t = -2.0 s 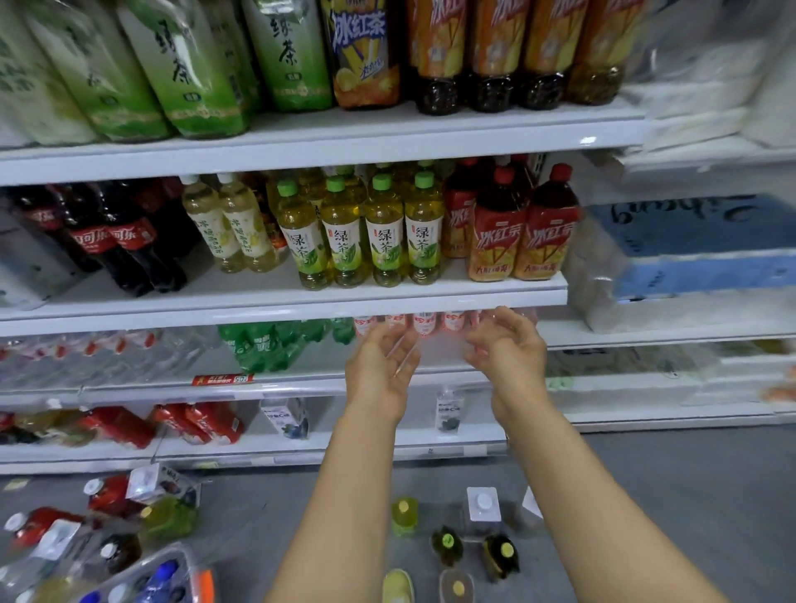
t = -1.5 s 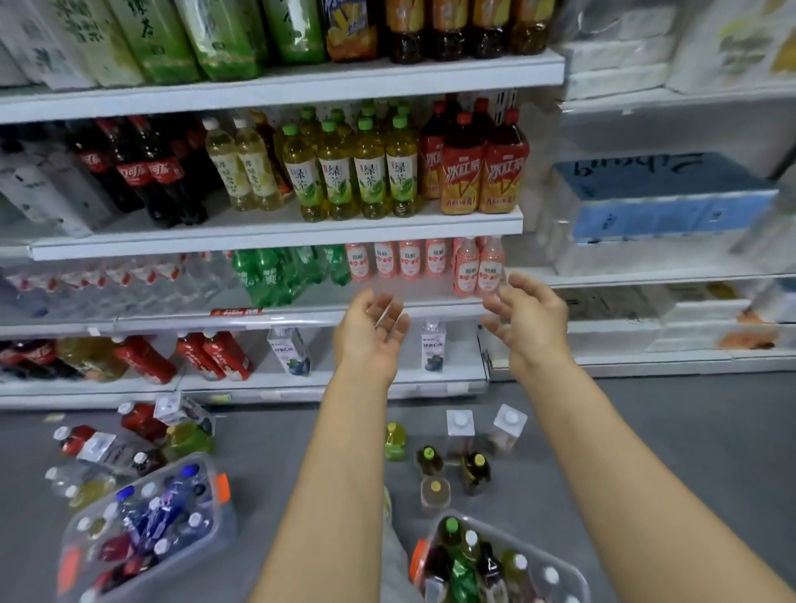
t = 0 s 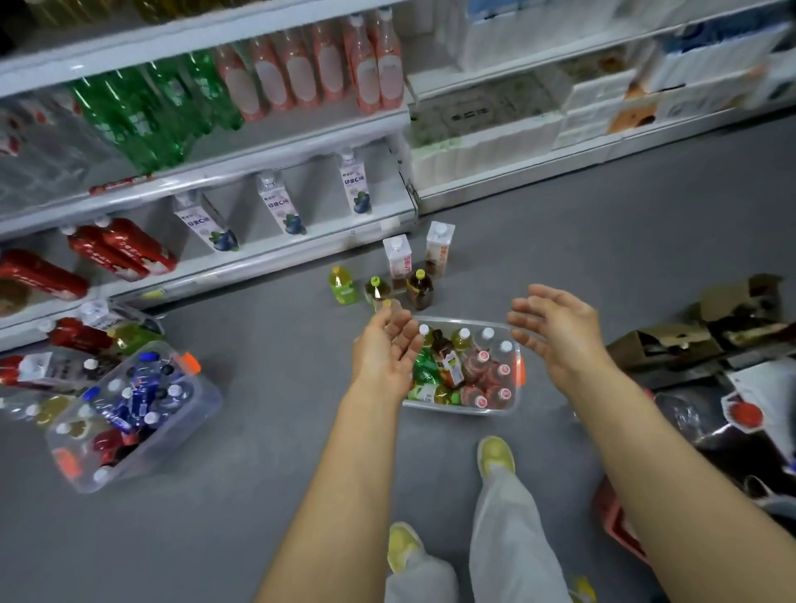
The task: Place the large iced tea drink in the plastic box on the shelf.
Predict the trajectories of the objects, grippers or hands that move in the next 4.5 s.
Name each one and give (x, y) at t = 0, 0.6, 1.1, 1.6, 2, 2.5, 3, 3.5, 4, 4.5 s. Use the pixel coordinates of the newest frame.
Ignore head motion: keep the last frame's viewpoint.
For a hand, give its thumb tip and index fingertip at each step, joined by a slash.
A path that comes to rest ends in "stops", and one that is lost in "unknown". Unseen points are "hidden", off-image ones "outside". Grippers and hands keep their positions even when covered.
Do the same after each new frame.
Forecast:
large iced tea bottle with black cap: (402, 358) (402, 358) (402, 358) (403, 364) (404, 362) (416, 366) (423, 360) (425, 321) (433, 246) (438, 125)
large iced tea bottle with black cap: (448, 359) (448, 359) (448, 359) (445, 356) (445, 356) (446, 354) (446, 348) (454, 309) (476, 231) (504, 101)
left hand: (397, 311)/(410, 314) (432, 342)/(435, 342) (423, 370)/(418, 367) (425, 372)/(398, 370) (419, 365)/(390, 369) (427, 367)/(411, 369) (423, 358)/(421, 356) (415, 312)/(419, 313) (471, 260)/(433, 240) (507, 130)/(412, 130)
right hand: (530, 301)/(527, 290) (481, 327)/(477, 322) (453, 358)/(456, 352) (442, 372)/(452, 359) (440, 373)/(450, 354) (445, 368)/(446, 352) (445, 356)/(442, 345) (455, 309)/(445, 312) (467, 246)/(463, 229) (496, 109)/(495, 100)

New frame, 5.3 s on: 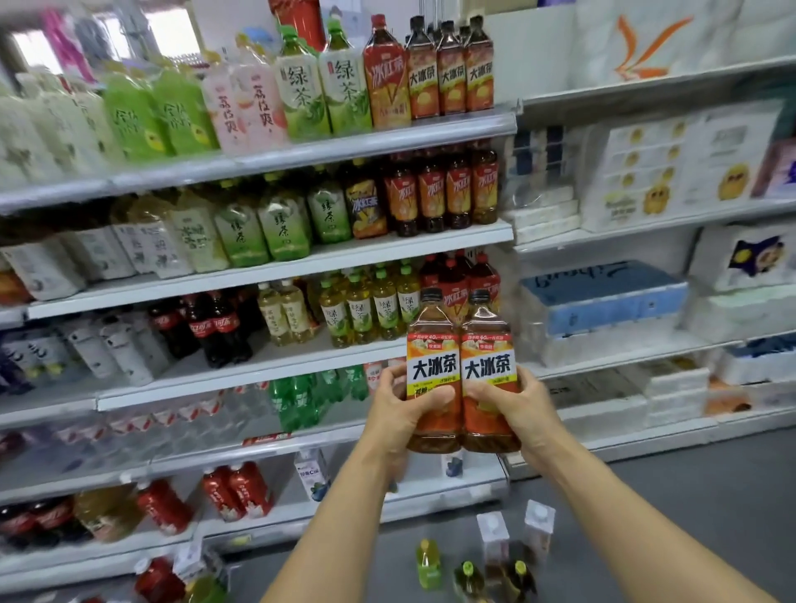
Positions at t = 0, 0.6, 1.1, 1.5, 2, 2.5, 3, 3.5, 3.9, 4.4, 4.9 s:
large iced tea bottle with black cap: (434, 373) (462, 293) (464, 236) (447, 161) (447, 73) (459, 49) (462, 54) (462, 64) (459, 66) (450, 68) (451, 70)
large iced tea bottle with black cap: (489, 373) (515, 290) (510, 232) (488, 157) (484, 67) (489, 44) (491, 54) (490, 63) (491, 65) (482, 66) (483, 66)
left hand: (458, 397)/(419, 368) (483, 314)/(449, 294) (484, 250)/(452, 236) (460, 174)/(436, 163) (459, 88)/(436, 79) (470, 59)/(445, 51) (475, 65)/(450, 55) (470, 73)/(438, 60) (451, 111)/(450, 63) (444, 117)/(448, 82) (447, 110)/(446, 94)
right hand: (460, 389)/(480, 366) (487, 306)/(507, 288) (486, 244)/(506, 229) (465, 167)/(486, 156) (461, 80)/(477, 73) (471, 57)/(484, 47) (475, 66)/(486, 56) (476, 76)/(485, 65) (475, 88)/(495, 67) (468, 95)/(486, 77) (468, 97)/(485, 83)

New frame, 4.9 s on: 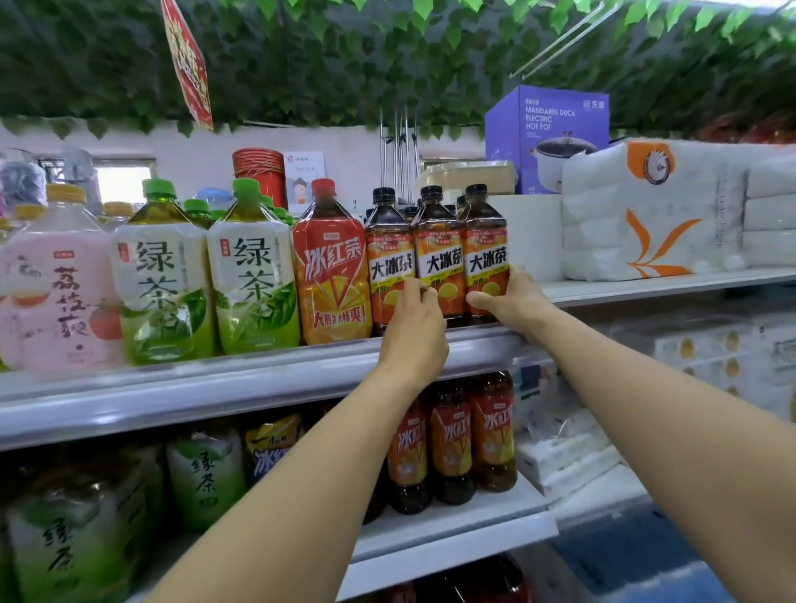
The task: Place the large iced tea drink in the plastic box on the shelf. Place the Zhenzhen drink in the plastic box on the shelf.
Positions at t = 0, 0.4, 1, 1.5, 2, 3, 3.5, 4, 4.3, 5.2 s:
left hand: (434, 319)/(431, 292) (424, 316)/(435, 292) outside outside unknown
right hand: (464, 296)/(487, 276) (502, 327)/(530, 279) outside outside unknown

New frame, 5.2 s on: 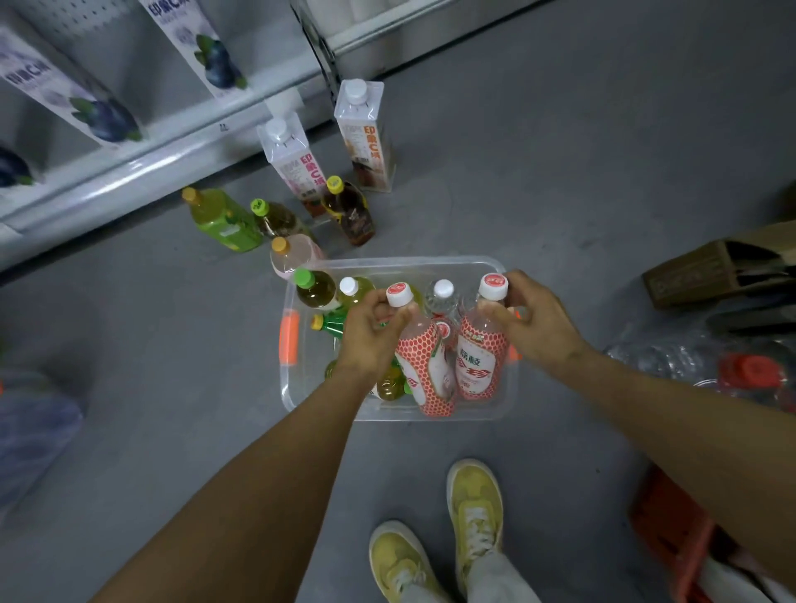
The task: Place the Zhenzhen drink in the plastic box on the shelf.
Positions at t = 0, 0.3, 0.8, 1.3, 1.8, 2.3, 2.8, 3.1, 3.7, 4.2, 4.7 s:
pink Zhenzhen lychee soda bottle: (422, 354) (434, 396) (414, 415) (395, 460) (317, 460) hidden hidden hidden hidden hidden hidden
pink Zhenzhen lychee soda bottle: (481, 344) (476, 351) (485, 401) (473, 430) (433, 414) hidden hidden hidden hidden hidden hidden
left hand: (413, 305)/(404, 295) (399, 295)/(412, 301) (389, 300)/(412, 325) (368, 341)/(406, 385) (250, 305)/(349, 351) unknown
right hand: (481, 300)/(483, 292) (478, 278)/(472, 272) (443, 287)/(435, 313) (410, 314)/(418, 345) (348, 271)/(361, 327) unknown

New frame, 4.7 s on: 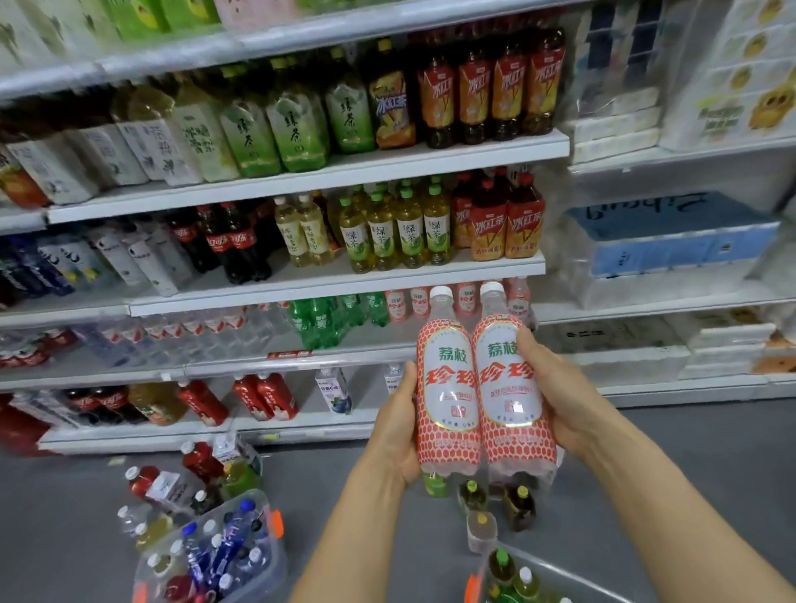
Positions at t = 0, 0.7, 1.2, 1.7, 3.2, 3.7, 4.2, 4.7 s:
pink Zhenzhen lychee soda bottle: (446, 388) (417, 383) (427, 350) (443, 328) (442, 306) (444, 306) (444, 304) (441, 311)
pink Zhenzhen lychee soda bottle: (510, 385) (455, 371) (455, 344) (465, 323) (469, 303) (472, 303) (472, 302) (467, 311)
left hand: (416, 363)/(454, 375) (423, 365)/(422, 376) (437, 347)/(432, 345) (452, 329)/(444, 320) (452, 333)/(437, 317) (453, 331)/(437, 318) (454, 331)/(439, 319) (440, 341)/(433, 330)
right hand: (514, 331)/(490, 345) (434, 359)/(446, 353) (440, 336)/(449, 336) (453, 320)/(462, 313) (457, 331)/(467, 318) (461, 331)/(466, 322) (461, 332)/(469, 320) (483, 347)/(484, 339)

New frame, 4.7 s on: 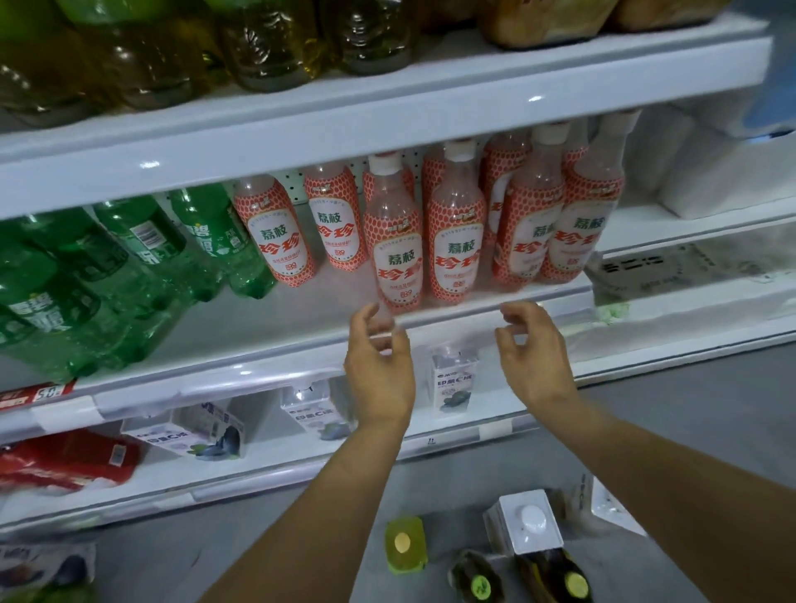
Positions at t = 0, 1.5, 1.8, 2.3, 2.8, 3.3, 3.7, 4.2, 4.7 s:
left hand: (395, 329)/(375, 302) outside outside outside outside outside outside outside unknown
right hand: (503, 330)/(502, 308) outside outside outside outside outside outside outside outside

